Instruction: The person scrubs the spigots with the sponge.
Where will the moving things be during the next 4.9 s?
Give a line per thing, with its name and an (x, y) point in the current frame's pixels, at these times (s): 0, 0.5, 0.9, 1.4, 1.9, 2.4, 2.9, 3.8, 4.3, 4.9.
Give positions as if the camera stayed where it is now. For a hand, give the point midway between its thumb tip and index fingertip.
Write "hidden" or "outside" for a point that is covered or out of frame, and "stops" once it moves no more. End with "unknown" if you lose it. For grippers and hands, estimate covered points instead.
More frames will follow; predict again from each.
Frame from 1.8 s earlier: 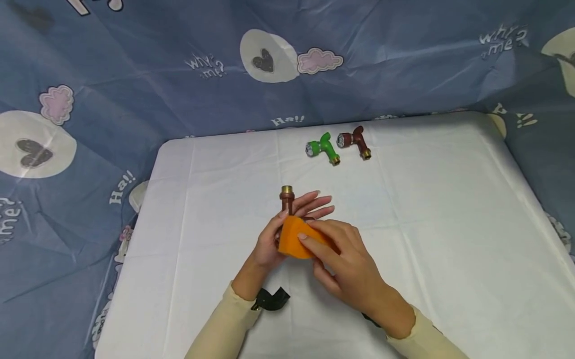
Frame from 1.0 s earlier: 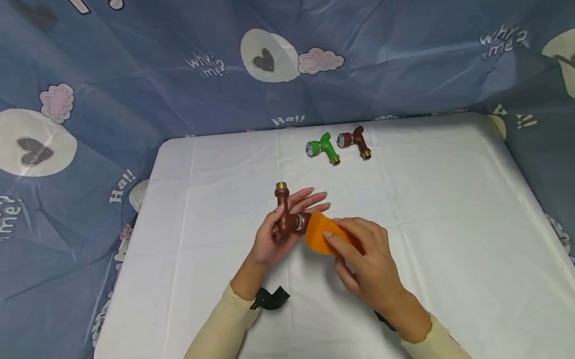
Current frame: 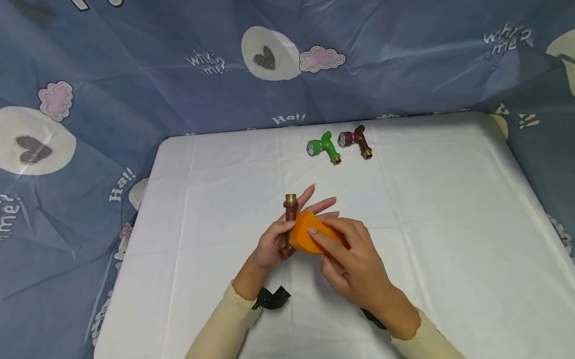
brown spigot: (290, 219) (295, 233) (294, 246) (294, 232) (303, 236) (297, 232) (304, 233) (315, 232) (311, 231) (318, 251)
orange sponge: (313, 233) (327, 231) (315, 237) (341, 236) (345, 233) (325, 234) (364, 221) (342, 228) (338, 235) (336, 230)
left hand: (301, 204) (301, 206) (307, 206) (313, 213) (312, 217) (312, 216) (315, 222) (324, 225) (321, 225) (327, 227)
right hand: (312, 243) (323, 235) (313, 242) (334, 238) (342, 236) (324, 237) (358, 227) (340, 234) (335, 246) (335, 241)

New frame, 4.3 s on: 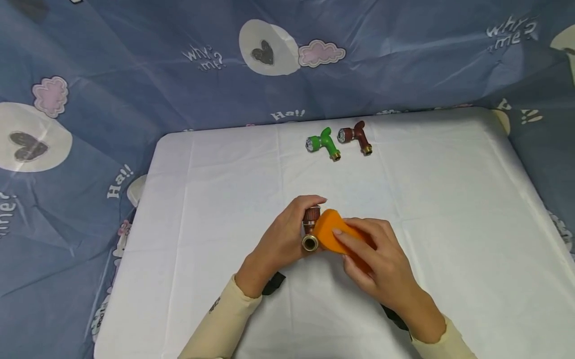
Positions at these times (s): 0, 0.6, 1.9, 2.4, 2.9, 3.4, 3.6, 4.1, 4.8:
brown spigot: (310, 228) (317, 249) (322, 240) (316, 226) (313, 221) (314, 225) (312, 226) (318, 238) (313, 233)
orange sponge: (337, 233) (335, 228) (357, 232) (330, 248) (328, 245) (322, 265) (350, 225) (352, 232) (346, 229)
left hand: (320, 223) (326, 224) (325, 224) (312, 215) (309, 210) (308, 209) (313, 213) (324, 226) (322, 220)
right hand: (334, 244) (334, 239) (357, 236) (333, 256) (329, 258) (322, 268) (344, 236) (351, 238) (344, 235)

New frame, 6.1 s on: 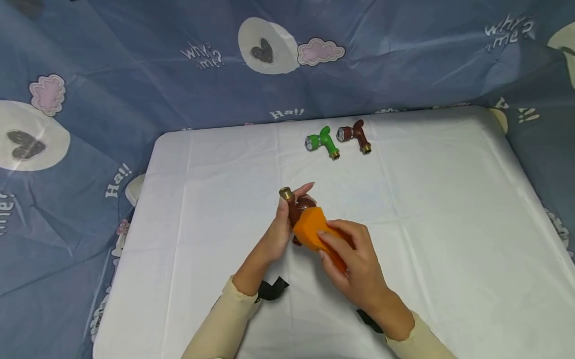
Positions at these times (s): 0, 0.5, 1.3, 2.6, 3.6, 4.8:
brown spigot: (296, 208) (301, 210) (312, 213) (326, 205) (280, 150) (282, 148)
orange sponge: (316, 233) (325, 229) (344, 236) (349, 225) (377, 228) (419, 213)
left hand: (294, 191) (304, 203) (310, 209) (314, 212) (274, 157) (277, 153)
right hand: (315, 243) (324, 239) (341, 236) (346, 221) (373, 228) (416, 216)

